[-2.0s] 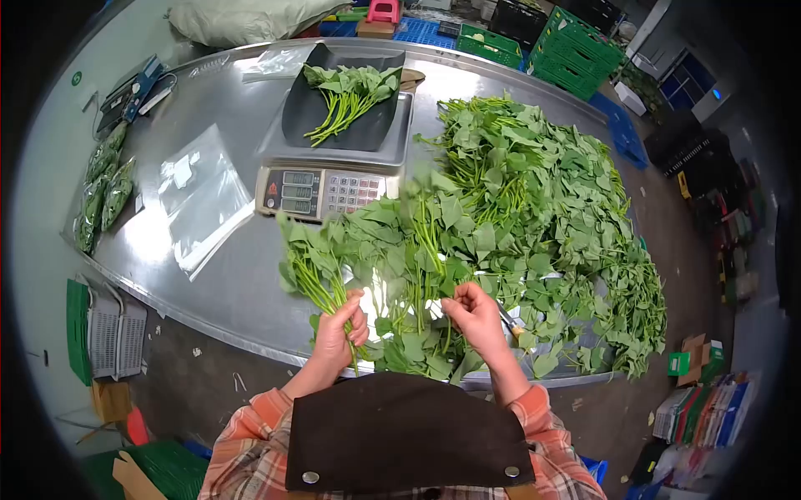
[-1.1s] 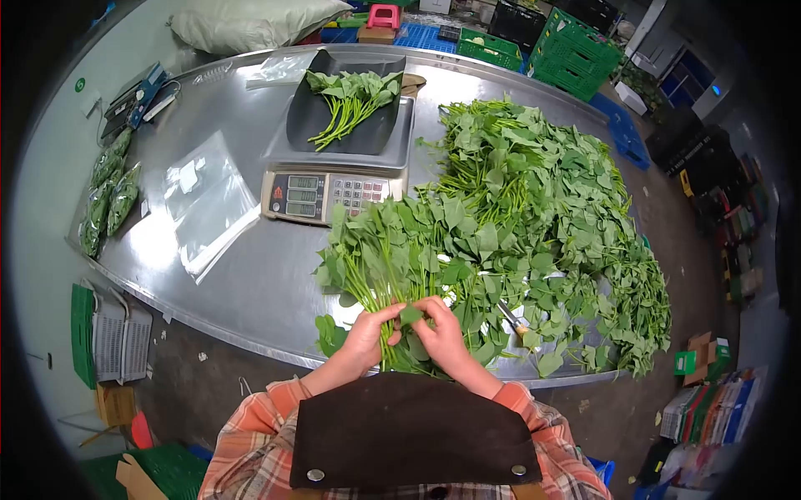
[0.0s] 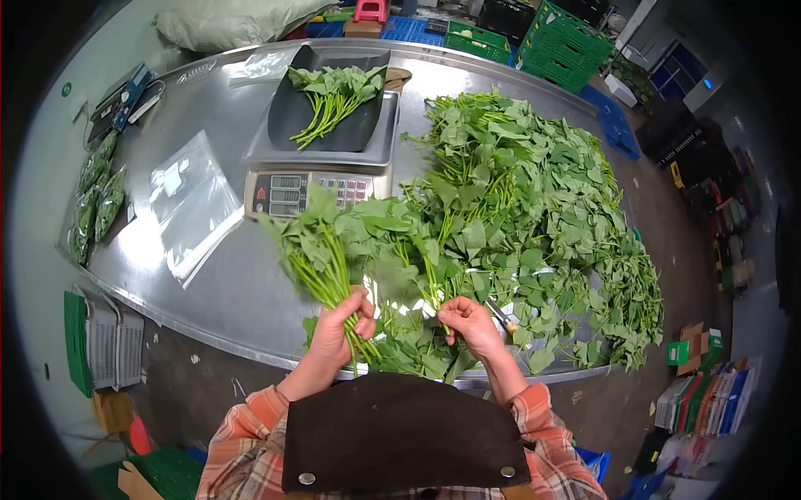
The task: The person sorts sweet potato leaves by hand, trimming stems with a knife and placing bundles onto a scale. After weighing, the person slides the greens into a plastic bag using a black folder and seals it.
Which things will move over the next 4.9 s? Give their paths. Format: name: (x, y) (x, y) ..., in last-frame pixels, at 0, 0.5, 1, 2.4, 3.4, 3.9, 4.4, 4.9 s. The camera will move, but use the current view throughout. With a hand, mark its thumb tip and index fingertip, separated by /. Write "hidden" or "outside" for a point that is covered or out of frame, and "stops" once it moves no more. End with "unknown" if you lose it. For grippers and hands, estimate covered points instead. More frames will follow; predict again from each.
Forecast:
thick bunch of sweet potato leaves: (320, 262) (341, 272) (360, 270) (324, 272) (307, 277) (343, 272) (355, 279) (267, 261)
left hand: (355, 290)/(364, 286) (380, 303)/(384, 300) (386, 312)/(388, 305) (355, 298)/(357, 293) (338, 298)/(343, 295) (379, 292)/(384, 291) (386, 321)/(387, 316) (328, 277)/(334, 272)
right hand: (441, 312)/(441, 314) (410, 338)/(397, 341) (402, 319)/(406, 318) (395, 370)/(390, 356) (413, 273)/(420, 277) (391, 344)/(393, 339) (386, 310)/(386, 313) (403, 308)/(410, 303)

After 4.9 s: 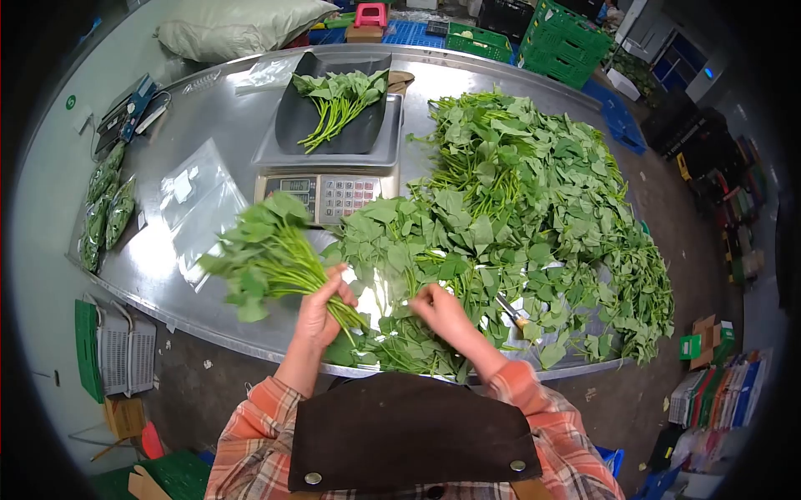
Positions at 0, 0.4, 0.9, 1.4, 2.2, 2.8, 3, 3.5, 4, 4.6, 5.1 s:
thick bunch of sweet potato leaves: (278, 260) (308, 273) (348, 270) (315, 263) (244, 165) (342, 84) (339, 96) stops
small bunch of sweet potato leaves: hidden hidden hidden hidden hidden hidden hidden hidden (391, 272) (421, 258) (303, 209)
left hand: (338, 274)/(344, 270) (362, 292)/(367, 290) (387, 301)/(389, 300) (364, 289)/(357, 286) (299, 193)/(305, 202) (343, 117)/(317, 108) (328, 167)/(324, 164) (394, 326)/(388, 315) (403, 298)/(404, 295) (415, 301)/(408, 280) (324, 266)/(328, 255)
right hand: (413, 304)/(420, 300) (439, 290)/(425, 292) (401, 310)/(398, 315) (472, 276)/(468, 281) (498, 286)/(513, 266) (430, 296)/(433, 295) (407, 305)/(418, 304) (439, 292)/(445, 288) (418, 327)/(429, 325) (425, 299)/(421, 290) (470, 310)/(462, 297)

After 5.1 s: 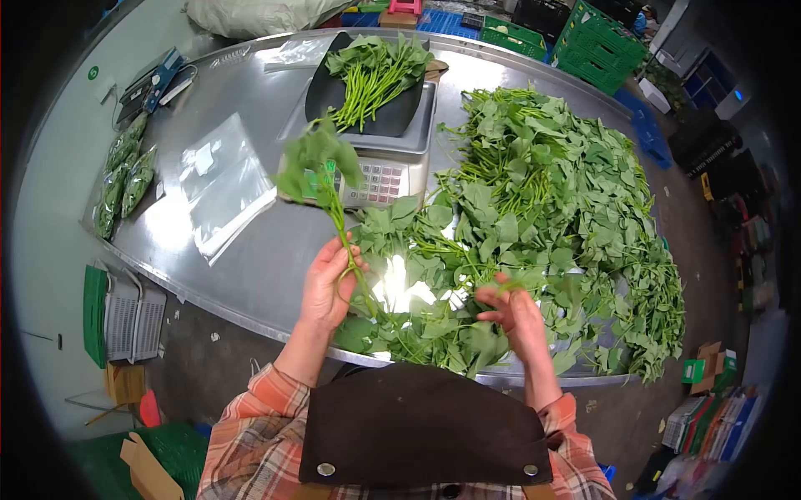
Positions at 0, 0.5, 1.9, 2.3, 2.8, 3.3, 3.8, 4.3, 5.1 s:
small bunch of sweet potato leaves: (328, 190) (311, 228) (346, 258) (353, 254) (299, 236) (270, 257) (358, 268) (338, 249) (392, 261)
left hand: (346, 250)/(351, 239) (337, 269)/(337, 254) (380, 282)/(384, 285) (377, 287)/(383, 290) (324, 266)/(323, 267) (308, 273)/(315, 268) (385, 288)/(395, 284) (391, 288)/(393, 288) (399, 299)/(402, 293)
right hand: (489, 309)/(482, 295) (374, 335)/(377, 341) (395, 318)/(399, 303) (398, 301)/(402, 301) (456, 281)/(460, 262) (417, 263)/(415, 267) (414, 291)/(410, 297) (440, 280)/(454, 278) (409, 308)/(407, 310)

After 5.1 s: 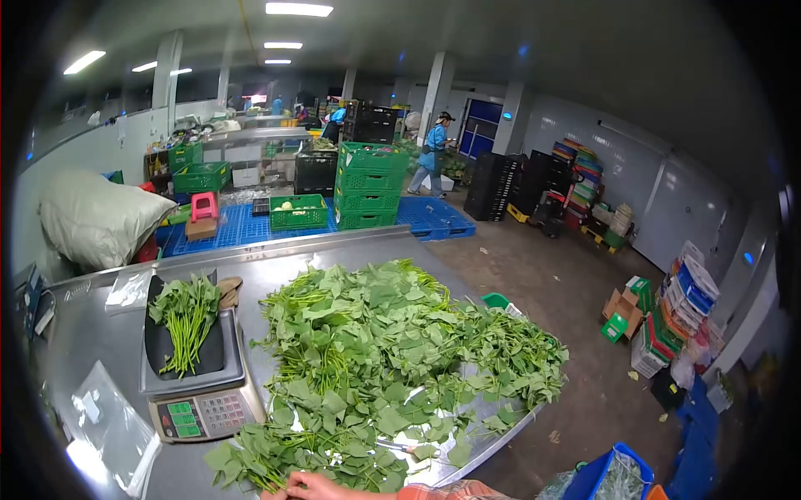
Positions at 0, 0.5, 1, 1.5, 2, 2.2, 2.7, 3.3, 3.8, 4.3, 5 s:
small bunch of sweet potato leaves: (257, 465) (254, 463) (258, 469) (220, 477) (210, 453) (147, 385) (186, 310) (180, 314) stops
large handful of untrimmed sweet potato leaves: hidden hidden hidden hidden hidden hidden (309, 365) (303, 366) (271, 444) (302, 484) (297, 484)
left hand: (287, 488)/(287, 483) (278, 483)/(277, 474) (285, 490)/(286, 487) (227, 476)/(231, 474) (221, 466)/(227, 462) (173, 403)/(177, 402) (197, 335)/(172, 325) (323, 390)/(315, 382) (256, 436)/(267, 421) (288, 476)/(314, 478) (262, 461)/(293, 452)
right hand: (286, 489)/(289, 491) (288, 488)/(294, 490) (288, 489)/(291, 484) (317, 476)/(313, 473) outside outside (316, 490)/(309, 478) (314, 409)/(320, 379) (331, 412)/(329, 403) (356, 443)/(339, 423) (323, 486)/(320, 492)

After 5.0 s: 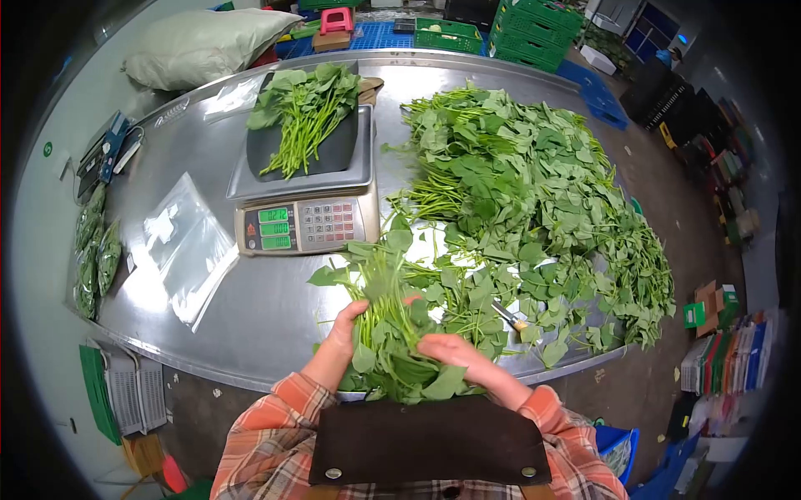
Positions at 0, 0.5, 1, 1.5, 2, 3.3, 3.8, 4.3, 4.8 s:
large handful of untrimmed sweet potato leaves: (390, 335) (397, 330) (410, 337) (415, 347) (397, 342) (428, 287) stops
loose bunch of sweet potato sprigs: hidden hidden hidden hidden hidden (475, 266) (464, 271) (405, 295) (394, 310)
knife with yellowish handle: (509, 317) (511, 319) (469, 328) (438, 319) (495, 308) (543, 309) stops
left hand: (363, 300)/(403, 293) (413, 326)/(413, 299) (422, 338)/(428, 319) (438, 340)/(439, 325) (416, 347)/(412, 330) (415, 325)/(422, 319) (380, 312)/(384, 314) (432, 328)/(436, 315) (425, 340)/(427, 347)
right hand: (422, 347)/(413, 352) (520, 331)/(527, 323) (478, 338)/(483, 322) (454, 338)/(462, 325) (495, 313)/(504, 307) (466, 313)/(472, 313) (492, 298)/(488, 305) (442, 337)/(434, 342) (509, 303)/(518, 293)

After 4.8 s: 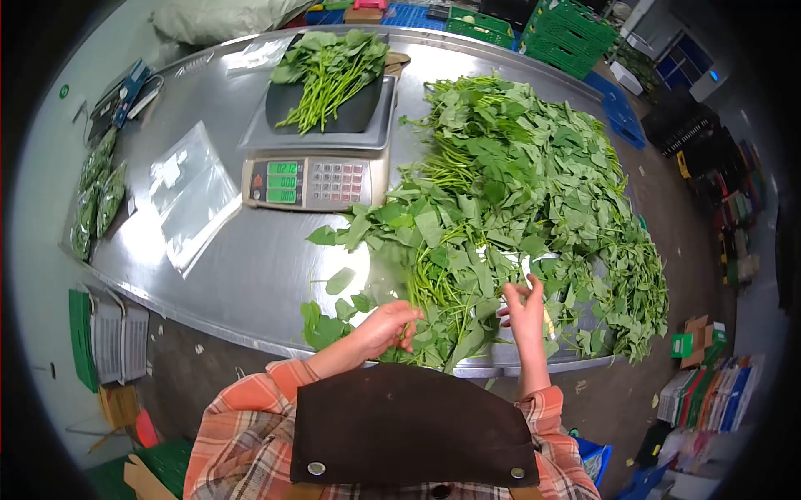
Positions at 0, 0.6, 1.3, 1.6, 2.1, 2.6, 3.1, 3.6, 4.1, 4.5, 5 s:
loose bunch of sweet potato sprigs: (390, 275) (310, 281) (354, 271) (292, 244) (349, 257) (344, 258) (330, 281) (355, 273) (321, 265) (347, 269) (357, 264)
left hand: (418, 310)/(419, 318) (346, 303)/(358, 305) (382, 291)/(382, 296) (322, 258)/(322, 258) (376, 280)/(385, 287) (349, 275)/(357, 286) (354, 296)/(364, 299) (375, 299)/(391, 297) (343, 283)/(350, 286) (380, 299)/(392, 308) (383, 286)/(386, 290)
right hand: (507, 286)/(517, 279) (441, 259)/(445, 251) (403, 305)/(398, 299) (430, 319)/(433, 294) (428, 309)/(438, 297) (450, 301)/(451, 300) (493, 270)/(489, 273) (391, 324)/(399, 317) (507, 270)/(502, 269) (505, 275)/(502, 279) (461, 283)/(457, 290)

